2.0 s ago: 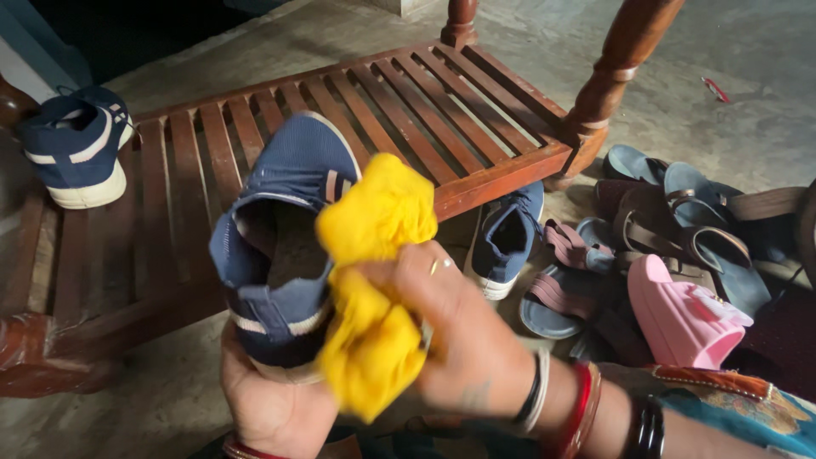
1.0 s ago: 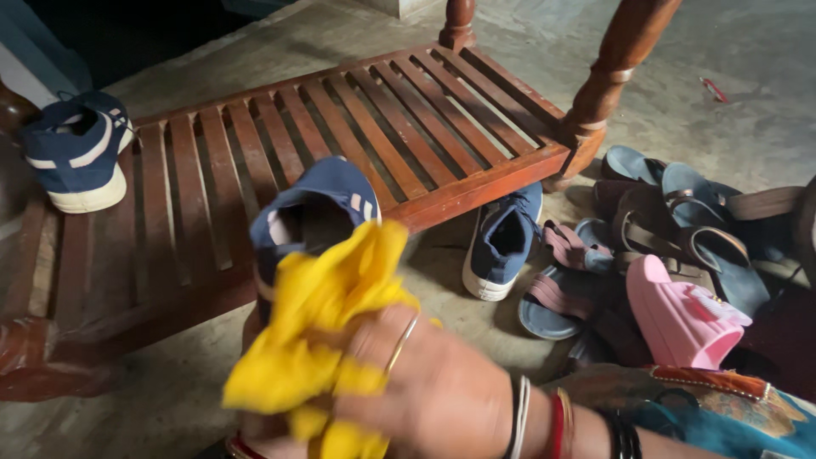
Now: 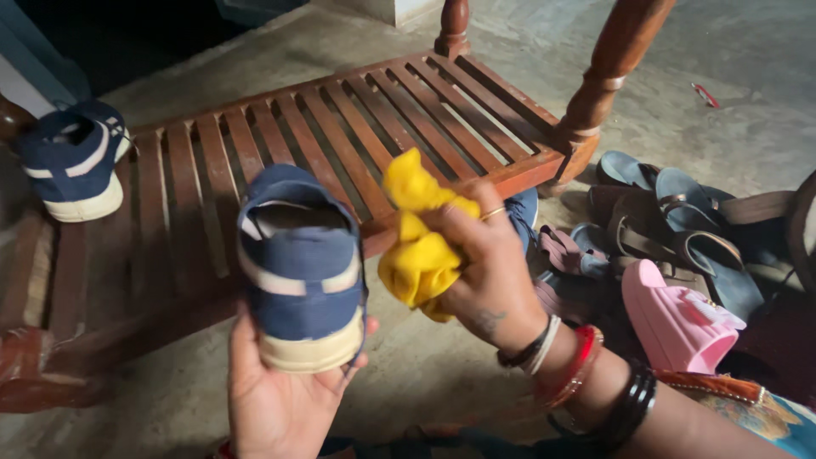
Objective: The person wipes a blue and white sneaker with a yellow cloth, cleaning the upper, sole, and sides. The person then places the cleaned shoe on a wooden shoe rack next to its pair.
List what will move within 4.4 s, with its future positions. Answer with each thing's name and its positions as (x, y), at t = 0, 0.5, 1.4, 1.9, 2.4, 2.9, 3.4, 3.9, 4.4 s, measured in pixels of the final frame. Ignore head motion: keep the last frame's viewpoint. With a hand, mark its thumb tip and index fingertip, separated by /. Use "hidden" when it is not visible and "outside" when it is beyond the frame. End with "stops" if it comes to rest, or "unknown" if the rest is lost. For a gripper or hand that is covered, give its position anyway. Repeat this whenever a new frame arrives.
navy sneaker with pale stripes: (301, 265) (264, 213) (369, 253) (374, 298) (409, 264) (378, 249) (399, 243) (304, 249) (131, 247)
yellow cloth: (421, 240) (340, 309) (447, 202) (424, 203) (475, 223) (470, 268) (482, 247) (380, 359) (238, 349)
left hand: (241, 297)/(324, 263) (287, 322)/(309, 286) (356, 334)/(327, 268) (376, 348)/(351, 288) (349, 354)/(364, 287) (290, 304)/(372, 285) (411, 352)/(336, 267) (325, 308)/(294, 285) (185, 293)/(119, 278)
right hand: (402, 272)/(411, 221) (362, 406)/(326, 375) (442, 232)/(450, 166) (430, 274)/(402, 219) (457, 209)/(443, 191) (443, 230)/(421, 235) (462, 218)/(438, 223) (348, 323)/(341, 292) (185, 298)/(191, 260)

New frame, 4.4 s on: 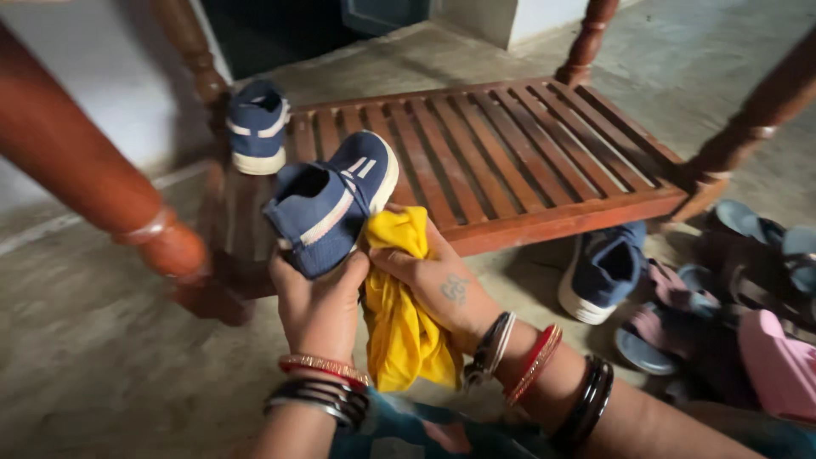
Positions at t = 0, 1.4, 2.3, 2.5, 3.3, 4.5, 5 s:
navy sneaker with pale stripes: (331, 204) (274, 104) (283, 96) (284, 93) (265, 86) (402, 123) (402, 123)
yellow cloth: (402, 306) (344, 255) (341, 239) (336, 231) (335, 228) (352, 229) (454, 277)
left hand: (363, 250)/(307, 228) (309, 189)/(261, 170) (320, 159)/(259, 147) (319, 155)/(255, 147) (305, 154)/(257, 144) (321, 179)/(284, 151) (413, 226)/(391, 217)
right hand: (374, 253)/(371, 223) (316, 222)/(318, 177) (325, 204)/(324, 176) (320, 195)/(327, 146) (318, 190)/(311, 139) (333, 188)/(341, 167) (443, 238)/(420, 204)

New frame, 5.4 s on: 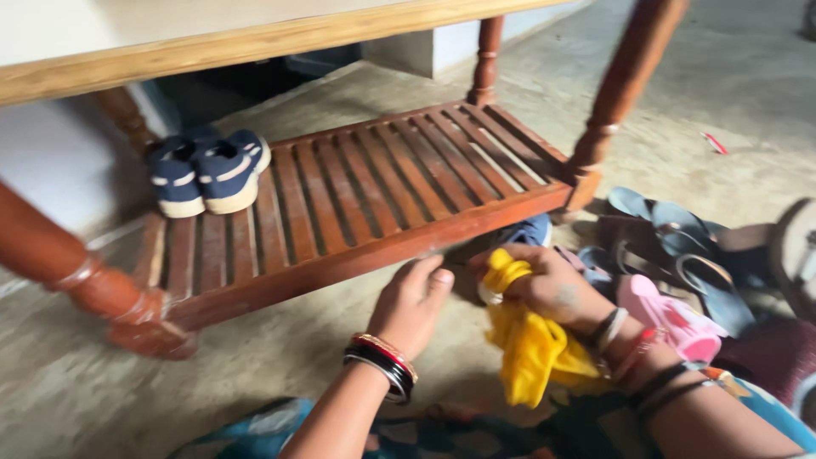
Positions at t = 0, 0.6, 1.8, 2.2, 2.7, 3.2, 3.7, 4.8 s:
yellow cloth: (529, 334) (522, 358) (476, 409) (515, 293) (393, 345) (472, 256) (395, 337) (427, 306)
blue AIR sneaker with white sole: (523, 238) (506, 237) (367, 298) (384, 302) (405, 258) (439, 303) (392, 257) (354, 281)
left hand: (445, 275)/(436, 257) (540, 281)/(530, 250) (348, 314)/(374, 294) (384, 340)/(356, 303) (395, 304)/(411, 287) (418, 328)/(410, 298) (394, 333)/(394, 305) (323, 314)/(350, 295)
right hand: (497, 289)/(471, 264) (494, 293)/(488, 277) (454, 363)/(433, 329) (537, 234)/(513, 229) (416, 378)/(394, 332) (475, 253)/(471, 225) (429, 344)/(405, 314) (427, 341)/(403, 319)

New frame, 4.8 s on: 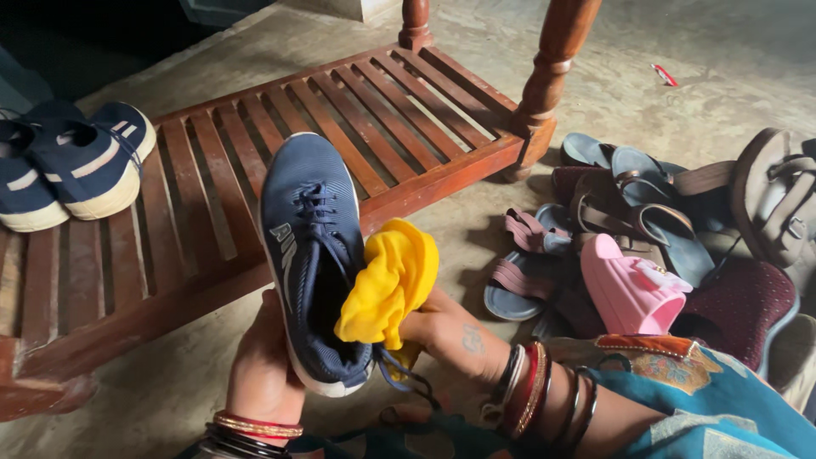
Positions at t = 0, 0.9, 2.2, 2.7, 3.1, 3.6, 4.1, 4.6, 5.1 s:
yellow cloth: (389, 287) (358, 324) (393, 336) (354, 298) (407, 273) (398, 278) (322, 333) (457, 216) (448, 245)
blue AIR sneaker with white sole: (315, 261) (409, 280) (370, 314) (344, 298) (345, 301) (343, 303) (381, 274) (335, 255) (371, 239)
left hand: (273, 302)/(304, 278) (311, 324)/(343, 315) (343, 318)/(349, 313) (342, 317)/(286, 299) (324, 308)/(266, 302) (340, 316)/(264, 308) (304, 312)/(344, 301) (266, 306)/(291, 281) (372, 333)/(305, 300)
right hand: (390, 326)/(363, 303) (382, 356)/(382, 281) (399, 332)/(372, 295) (404, 340)/(370, 273) (422, 282)/(408, 231) (410, 312)/(390, 257) (366, 362)/(313, 323) (454, 213)/(454, 192) (448, 205)/(426, 210)

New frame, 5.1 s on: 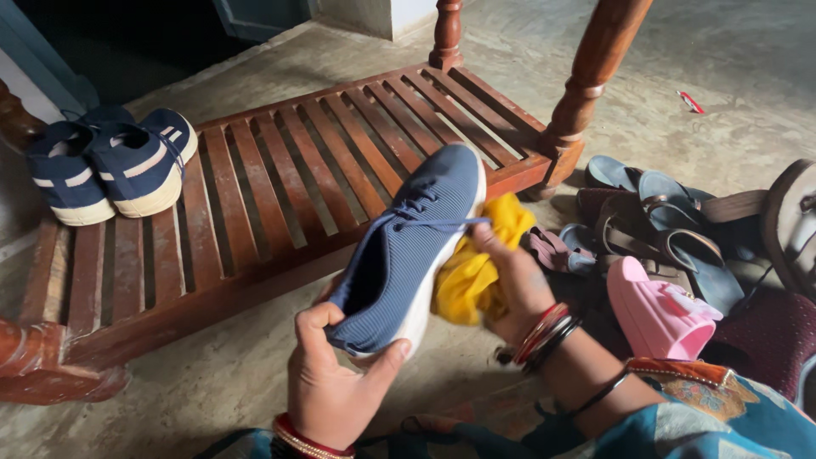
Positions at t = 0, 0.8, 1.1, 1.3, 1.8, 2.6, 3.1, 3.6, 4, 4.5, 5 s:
yellow cloth: (478, 261) (491, 260) (483, 268) (481, 273) (476, 277) (513, 203) (373, 280) (359, 380) (372, 376) (477, 232) (346, 404)
blue AIR sneaker with white sole: (405, 252) (428, 250) (421, 274) (418, 284) (404, 277) (369, 284) (378, 290) (361, 288) (396, 282) (370, 294) (372, 290)
left hand: (404, 345)/(341, 309) (395, 340)/(394, 319) (386, 330)/(374, 322) (365, 310)/(394, 323) (294, 303)/(385, 296) (280, 306)/(369, 274) (282, 315)/(372, 295) (264, 308)/(380, 315) (293, 329)/(370, 307) (269, 313)/(374, 280) (274, 324)/(373, 333)
right hand: (480, 222)/(457, 226) (470, 248)/(471, 238) (463, 260)/(463, 248) (460, 265)/(463, 249) (456, 264)/(458, 249) (478, 240)/(500, 185) (416, 318)/(386, 295) (381, 392)/(355, 356) (384, 398)/(337, 323) (467, 251)/(480, 203) (362, 430)/(330, 383)

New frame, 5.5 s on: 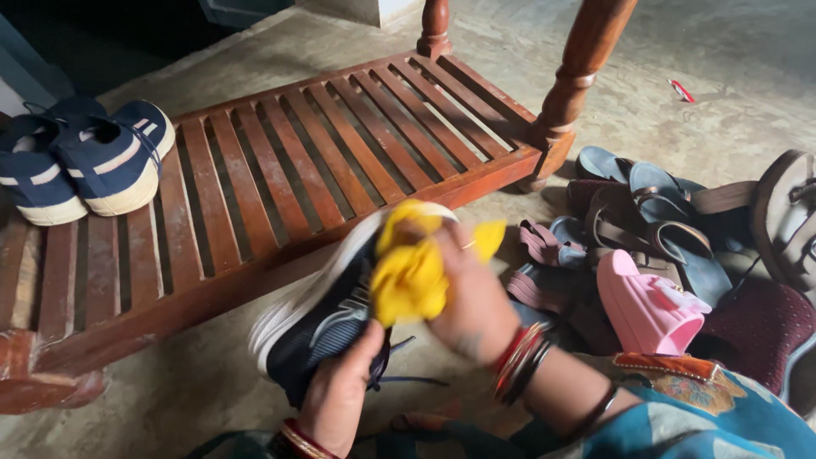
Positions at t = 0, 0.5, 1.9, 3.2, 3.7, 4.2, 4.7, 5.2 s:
yellow cloth: (418, 265) (398, 288) (379, 291) (295, 323) (330, 288) (419, 230) (390, 230) (302, 324)
blue AIR sneaker with white sole: (338, 306) (341, 332) (329, 338) (377, 287) (364, 305) (333, 340) (338, 338) (373, 293)
left hand: (359, 324)/(376, 318) (401, 347)/(392, 338) (397, 349)/(391, 331) (390, 344)/(377, 322) (394, 345)/(384, 326) (396, 346)/(388, 328) stops
right hand: (395, 287)/(392, 235) (410, 309)/(387, 276) (386, 337)/(381, 285) (363, 404)/(336, 374) (358, 398)/(336, 367) (407, 290)/(394, 256) (411, 292)/(397, 260) (360, 405)/(334, 391)

